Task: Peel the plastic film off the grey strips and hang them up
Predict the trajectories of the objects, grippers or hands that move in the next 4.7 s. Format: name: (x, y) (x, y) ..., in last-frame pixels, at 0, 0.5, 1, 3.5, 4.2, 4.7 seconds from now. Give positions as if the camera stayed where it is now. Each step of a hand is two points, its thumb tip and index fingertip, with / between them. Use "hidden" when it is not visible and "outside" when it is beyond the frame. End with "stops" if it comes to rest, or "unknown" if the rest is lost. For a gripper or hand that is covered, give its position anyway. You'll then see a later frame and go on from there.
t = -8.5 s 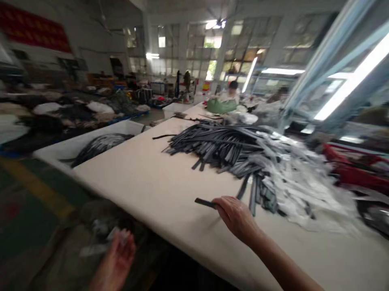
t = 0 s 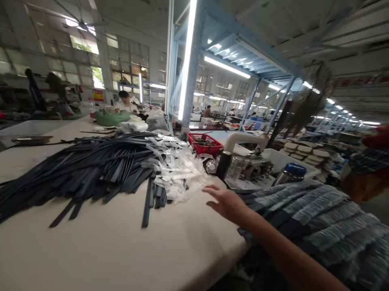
grey strip: hidden hidden hidden (125, 201) outside outside
clear plastic sleeve: hidden (182, 186) (169, 224) hidden hidden hidden
right hand: (211, 200)/(204, 190) (183, 196)/(186, 197) (172, 230)/(175, 231) (103, 233)/(105, 235) outside outside

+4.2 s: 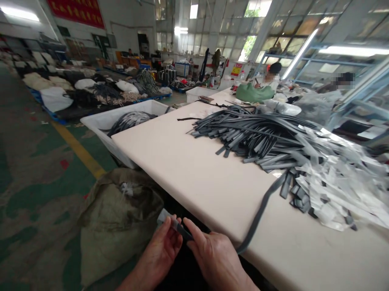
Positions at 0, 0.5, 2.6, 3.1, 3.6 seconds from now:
grey strip: (253, 228) (269, 259) (221, 288) (179, 278) (164, 256)
clear plastic sleeve: (164, 217) (167, 215) (197, 239) (167, 262) (163, 269)
left hand: (172, 221)/(174, 220) (178, 226)/(181, 226) (202, 249)/(206, 249) (135, 210)/(141, 205) (167, 211)/(173, 206)
right hand: (192, 240)/(184, 220) (213, 252)/(198, 229) (218, 275)/(205, 272) unknown

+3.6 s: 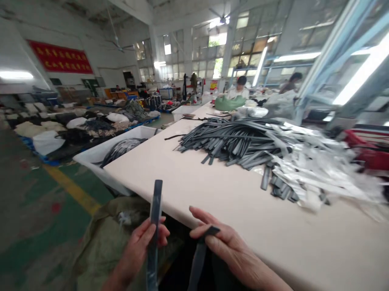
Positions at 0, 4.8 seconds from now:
right hand: (205, 237)/(191, 238) outside

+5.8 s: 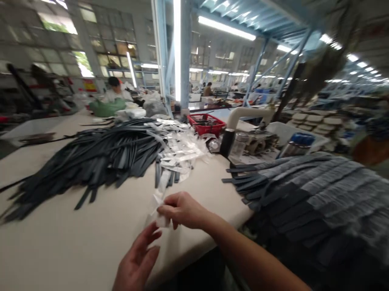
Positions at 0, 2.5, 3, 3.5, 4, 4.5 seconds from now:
clear plastic sleeve: (160, 194) hidden hidden hidden hidden outside
grey strip: hidden hidden hidden hidden (88, 261) (95, 253)
right hand: (157, 211)/(162, 220) (180, 169)/(179, 161) (145, 172)/(141, 167) unknown

